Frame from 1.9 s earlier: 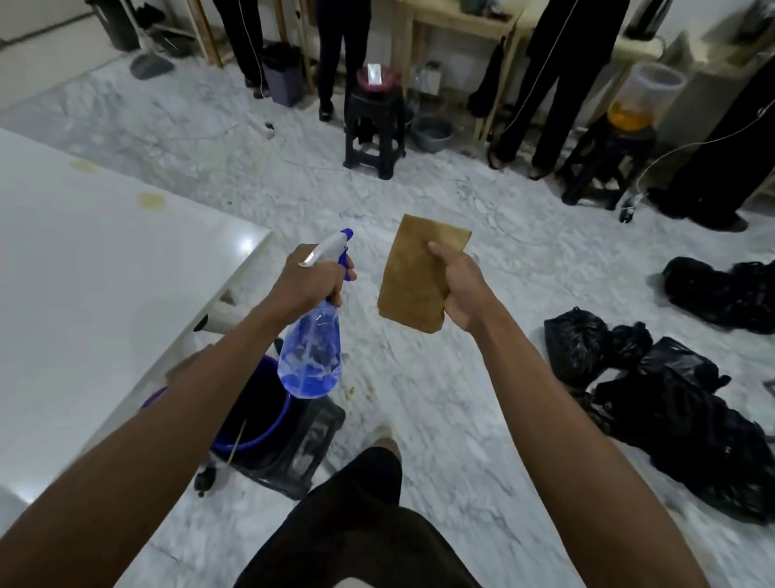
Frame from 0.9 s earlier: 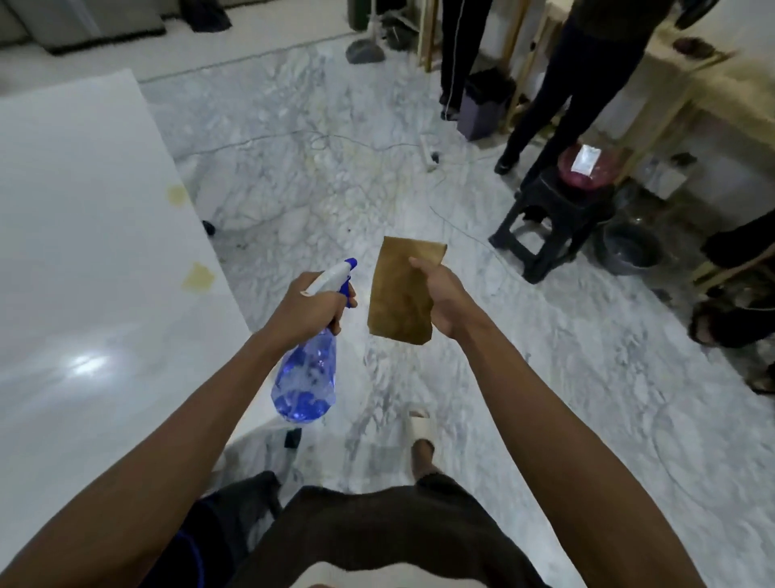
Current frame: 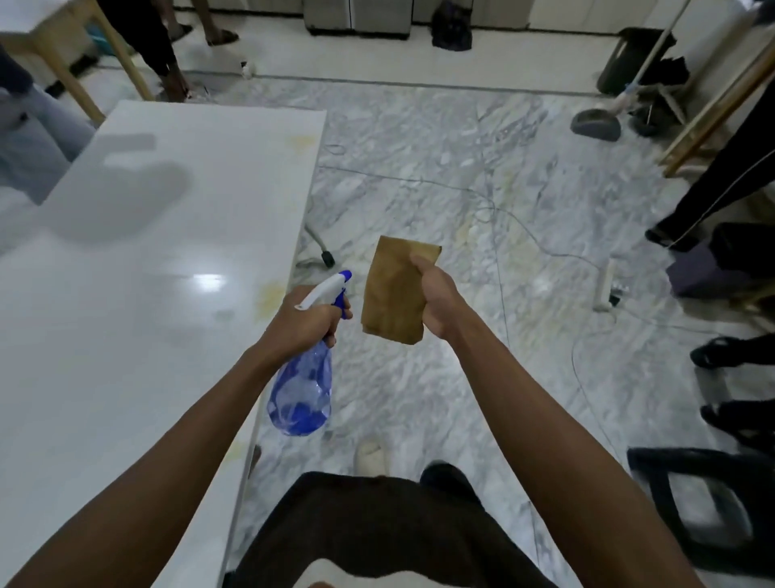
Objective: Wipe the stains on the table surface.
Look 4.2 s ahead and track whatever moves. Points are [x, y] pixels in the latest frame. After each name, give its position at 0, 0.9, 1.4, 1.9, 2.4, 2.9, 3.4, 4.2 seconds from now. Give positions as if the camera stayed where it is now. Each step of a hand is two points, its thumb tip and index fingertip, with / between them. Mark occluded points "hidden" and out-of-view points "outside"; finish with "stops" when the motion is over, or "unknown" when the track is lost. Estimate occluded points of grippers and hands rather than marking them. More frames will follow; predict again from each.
blue spray bottle: [305, 373] [301, 154] [280, 144] [262, 121] [237, 143] [216, 175] [203, 198] [186, 250]
folded brown cloth: [397, 289] [332, 105] [312, 108] [315, 85] [306, 114] [304, 119] [301, 134] [288, 185]
left hand: [328, 322]/[342, 316] [304, 115]/[310, 122] [288, 111]/[290, 115] [264, 91]/[267, 101] [239, 122]/[244, 127] [222, 156]/[228, 157] [212, 175]/[219, 176] [199, 220]/[206, 220]
right hand: [410, 257]/[397, 268] [337, 77]/[325, 95] [316, 83]/[309, 102] [311, 73]/[313, 85] [287, 121]/[290, 110] [287, 130]/[295, 120] [282, 145]/[285, 131] [263, 198]/[270, 181]

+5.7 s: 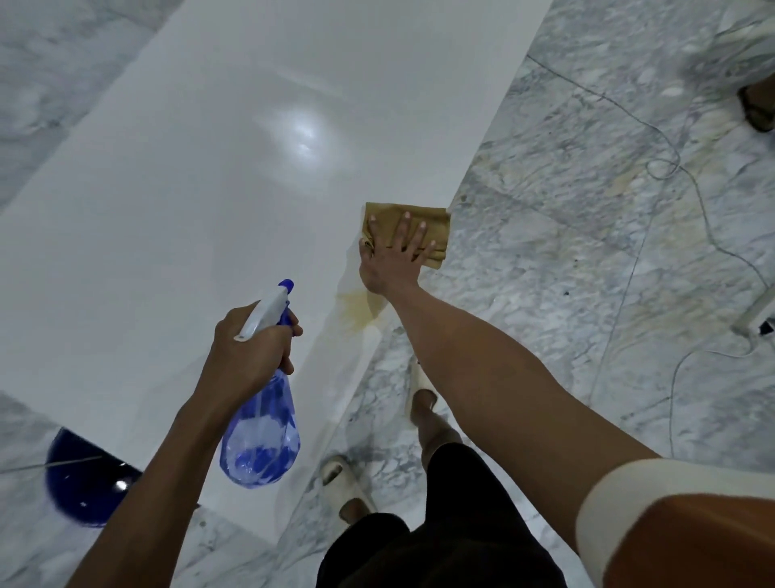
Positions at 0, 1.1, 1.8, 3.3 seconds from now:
blue spray bottle: [263, 406] outside outside [518, 180]
folded brown cloth: [407, 234] [288, 441] outside [638, 95]
left hand: [277, 339]/[292, 329] outside/[154, 576] outside [585, 108]/[591, 118]
right hand: [364, 242]/[379, 215] [238, 461]/[255, 422] outside/[260, 587] [757, 40]/[653, 48]

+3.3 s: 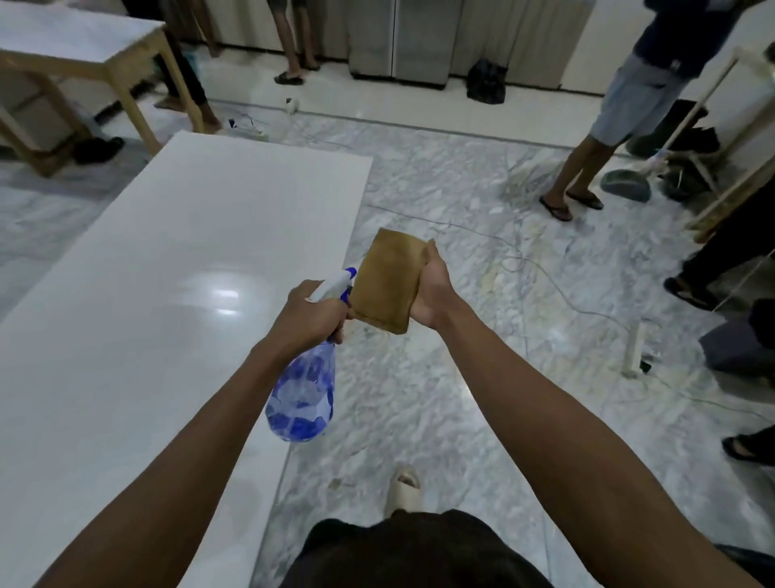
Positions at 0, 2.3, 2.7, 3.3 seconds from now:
blue spray bottle: [305, 373] hidden hidden [315, 432]
folded brown cloth: [389, 280] hidden hidden [325, 275]

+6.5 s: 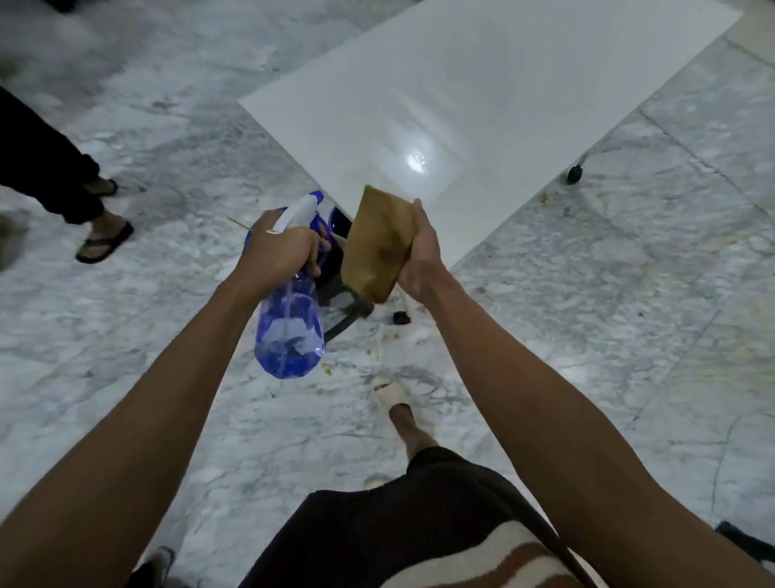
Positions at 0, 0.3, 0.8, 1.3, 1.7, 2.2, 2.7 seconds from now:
blue spray bottle: [291, 308] [210, 257] [17, 188] [23, 59] outside outside [326, 1]
folded brown cloth: [378, 244] [293, 204] [137, 161] [165, 91] [209, 44] [261, 32] [304, 80]
left hand: [307, 254]/[320, 246] [213, 208]/[227, 207] [28, 141]/[39, 135] [47, 24]/[67, 33] outside outside outside/[347, 8]
right hand: [418, 202]/[384, 215] [303, 166]/[291, 188] [133, 127]/[135, 144] [164, 61]/[167, 79] [217, 23]/[220, 36] [273, 12]/[279, 34] [318, 73]/[317, 87]

